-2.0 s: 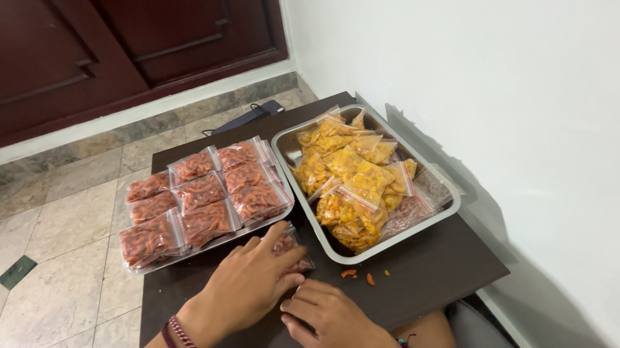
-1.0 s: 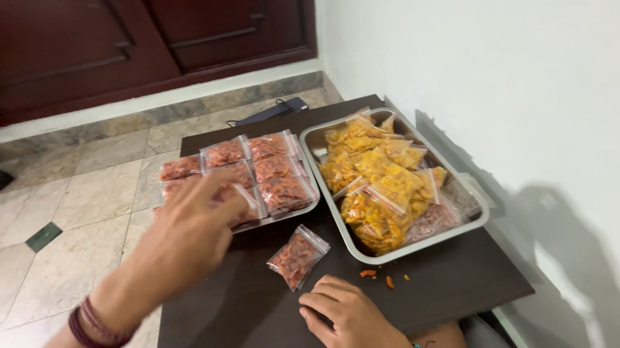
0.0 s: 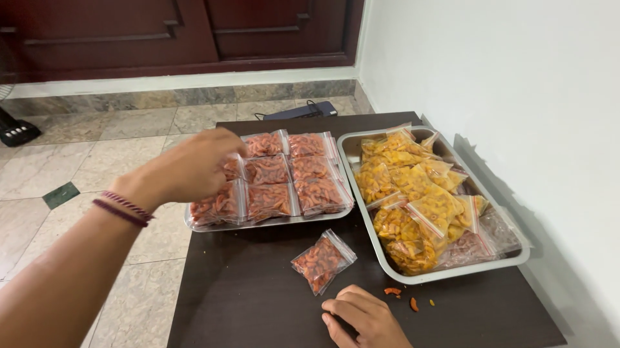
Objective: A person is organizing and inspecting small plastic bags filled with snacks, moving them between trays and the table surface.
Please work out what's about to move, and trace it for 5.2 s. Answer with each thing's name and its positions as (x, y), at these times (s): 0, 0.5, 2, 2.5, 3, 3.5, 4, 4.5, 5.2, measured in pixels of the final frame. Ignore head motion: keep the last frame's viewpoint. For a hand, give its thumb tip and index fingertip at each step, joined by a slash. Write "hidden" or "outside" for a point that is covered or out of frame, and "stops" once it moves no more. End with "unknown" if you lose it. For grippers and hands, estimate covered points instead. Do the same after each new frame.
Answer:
zip bag of red snacks: (323, 261) (323, 261) (235, 145) (226, 143) (223, 145) stops
zip bag of red snacks: hidden hidden (323, 260) (323, 260) (323, 260) (335, 257) (328, 268) (281, 192) (267, 199)
left hand: (215, 169)/(244, 162) (276, 208)/(280, 193) (239, 154)/(250, 148) (235, 145)/(242, 143) (251, 160)/(249, 134) (335, 278)/(331, 256) (317, 275)/(326, 269) (287, 201)/(296, 194) (299, 235)/(303, 180)

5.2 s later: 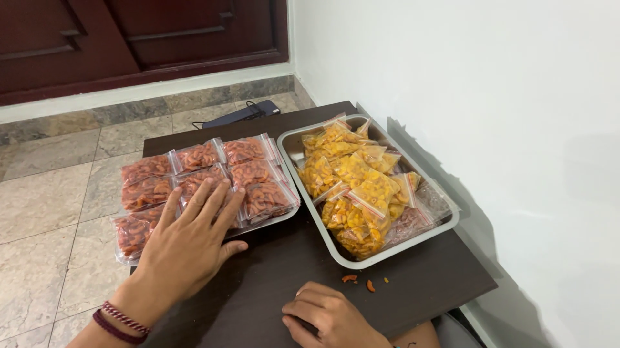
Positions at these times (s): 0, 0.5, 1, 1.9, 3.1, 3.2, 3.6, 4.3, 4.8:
zip bag of yellow snacks: (337, 211) (337, 211) (348, 203) (346, 199) (270, 301) (269, 304) (275, 325) (272, 329) (267, 334)
left hand: (247, 245)/(242, 188) (333, 240)/(326, 206) (334, 201)/(340, 199) (345, 210)/(342, 182) (266, 315)/(261, 293) (268, 318)/(268, 309) (272, 328)/(272, 323) (269, 327)/(273, 325) (272, 328)/(273, 310)
right hand: (280, 318)/(281, 311) (283, 315)/(286, 313) (288, 314)/(293, 316) (288, 316)/(292, 314) (283, 322)/(284, 288) (281, 323)/(277, 296) (279, 333)/(275, 315) (279, 329)/(277, 309) (275, 334)/(276, 325)

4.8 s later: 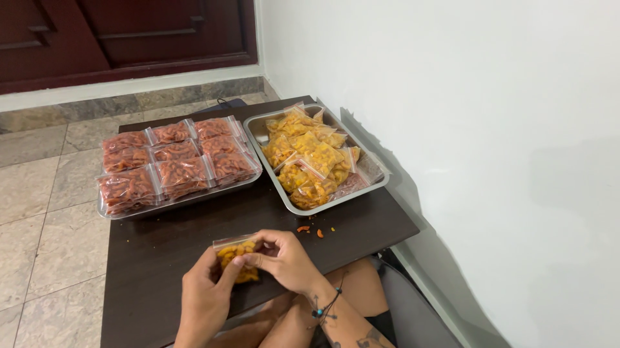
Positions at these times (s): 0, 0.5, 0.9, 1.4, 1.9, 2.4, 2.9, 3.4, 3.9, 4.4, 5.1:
zip bag of yellow snacks: (236, 259) (232, 257) (161, 240) (150, 243) (151, 240) (151, 241) (149, 247) stops
zip bag of yellow snacks: (320, 159) (320, 159) (320, 159) (320, 159) (317, 155) (322, 153) (259, 220) (229, 243) (234, 248) (231, 252) (236, 245)
left hand: (241, 257)/(241, 247) (235, 256)/(226, 232) (165, 236)/(143, 216) (170, 254)/(160, 241) (169, 255)/(160, 245) (168, 255)/(162, 246) (225, 245)/(225, 236) (223, 248)/(225, 265) (232, 251)/(229, 261) (230, 252)/(231, 250) (235, 256)/(218, 231)
right hand: (242, 255)/(243, 251) (239, 256)/(247, 257) (243, 249)/(239, 238) (255, 242)/(248, 234) (309, 178)/(312, 158) (325, 150)/(325, 158) (273, 193)/(272, 198) (233, 252)/(231, 242) (233, 253)/(243, 251) (232, 258)/(232, 250) (235, 251)/(232, 237)

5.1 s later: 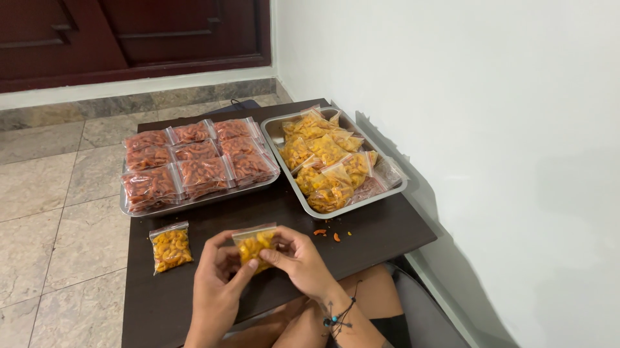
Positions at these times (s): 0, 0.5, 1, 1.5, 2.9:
zip bag of yellow snacks: (256, 247) (254, 254) (250, 254) (253, 255) (213, 229)
left hand: (255, 259)/(239, 234) (254, 262)/(240, 232) (245, 257)/(233, 232) (250, 253)/(246, 238) (240, 257)/(226, 235)
right hand: (257, 254)/(253, 240) (259, 253)/(260, 245) (258, 254)/(259, 248) (260, 252)/(257, 242) (279, 220)/(275, 219)

